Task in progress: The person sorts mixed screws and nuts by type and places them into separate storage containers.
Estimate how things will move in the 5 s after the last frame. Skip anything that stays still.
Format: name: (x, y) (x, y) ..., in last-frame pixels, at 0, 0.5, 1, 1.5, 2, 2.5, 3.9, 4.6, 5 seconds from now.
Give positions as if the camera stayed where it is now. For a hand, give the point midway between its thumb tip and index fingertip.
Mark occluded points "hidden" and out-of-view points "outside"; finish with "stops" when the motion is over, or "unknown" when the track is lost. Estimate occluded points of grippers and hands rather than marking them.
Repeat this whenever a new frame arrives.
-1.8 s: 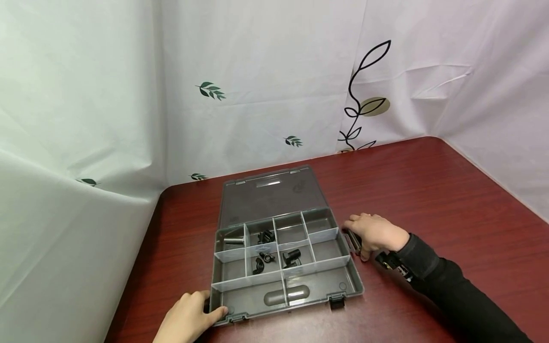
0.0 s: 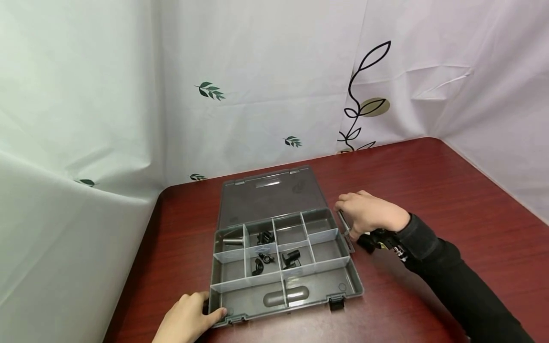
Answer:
silver bolt: (344, 220) (328, 221) (315, 223) (302, 226) (292, 229) (283, 234) (248, 234) (232, 235) (229, 235)
right hand: (343, 227) (328, 228) (314, 229) (300, 233) (289, 235) (277, 239) (243, 239) (224, 239) (221, 240)

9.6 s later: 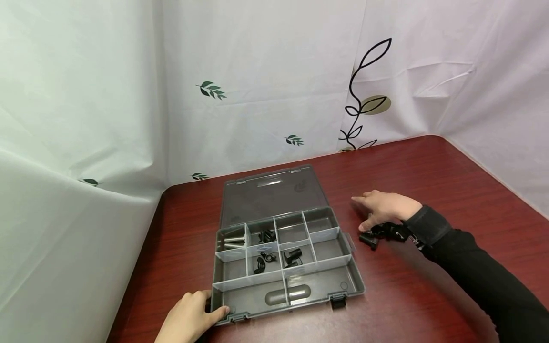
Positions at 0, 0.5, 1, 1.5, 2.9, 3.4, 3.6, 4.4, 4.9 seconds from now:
silver bolt: (369, 222) (369, 223) (369, 223) (370, 222) (347, 213) (335, 215) (328, 217) (305, 222) (290, 226)
right hand: (354, 216) (363, 226) (363, 228) (368, 230) (345, 216) (331, 219) (325, 220) (300, 226) (286, 228)

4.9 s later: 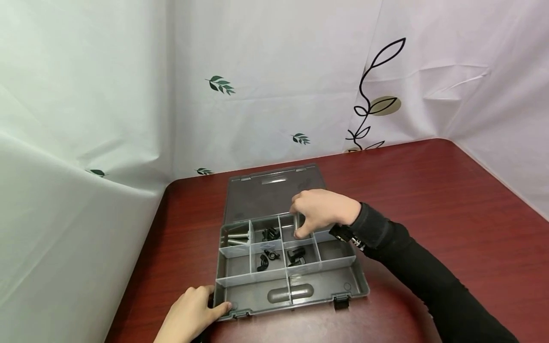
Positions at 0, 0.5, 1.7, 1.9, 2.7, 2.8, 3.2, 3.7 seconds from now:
silver bolt: (296, 225) (284, 228) (253, 234) (248, 233) (238, 230) (232, 232) (230, 239) (230, 239)
right hand: (292, 227) (278, 231) (244, 238) (239, 237) (228, 233) stops

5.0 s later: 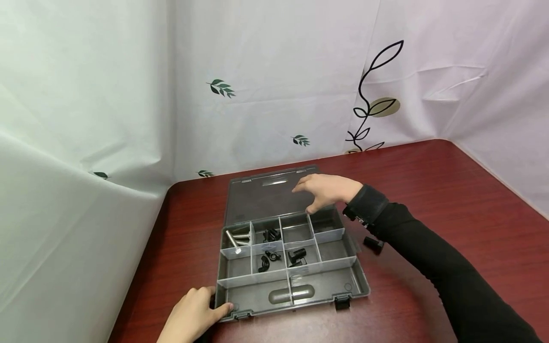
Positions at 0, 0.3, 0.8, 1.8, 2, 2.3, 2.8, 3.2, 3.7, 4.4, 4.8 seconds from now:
black bolt: hidden hidden hidden (384, 228) (384, 228) (384, 228) (384, 228) (384, 229) (384, 226) (385, 219) (379, 216)
right hand: (297, 203) (305, 202) (315, 201) (348, 205) (352, 209) (360, 212) (374, 224) (378, 229) (381, 229) (380, 222) (378, 219)

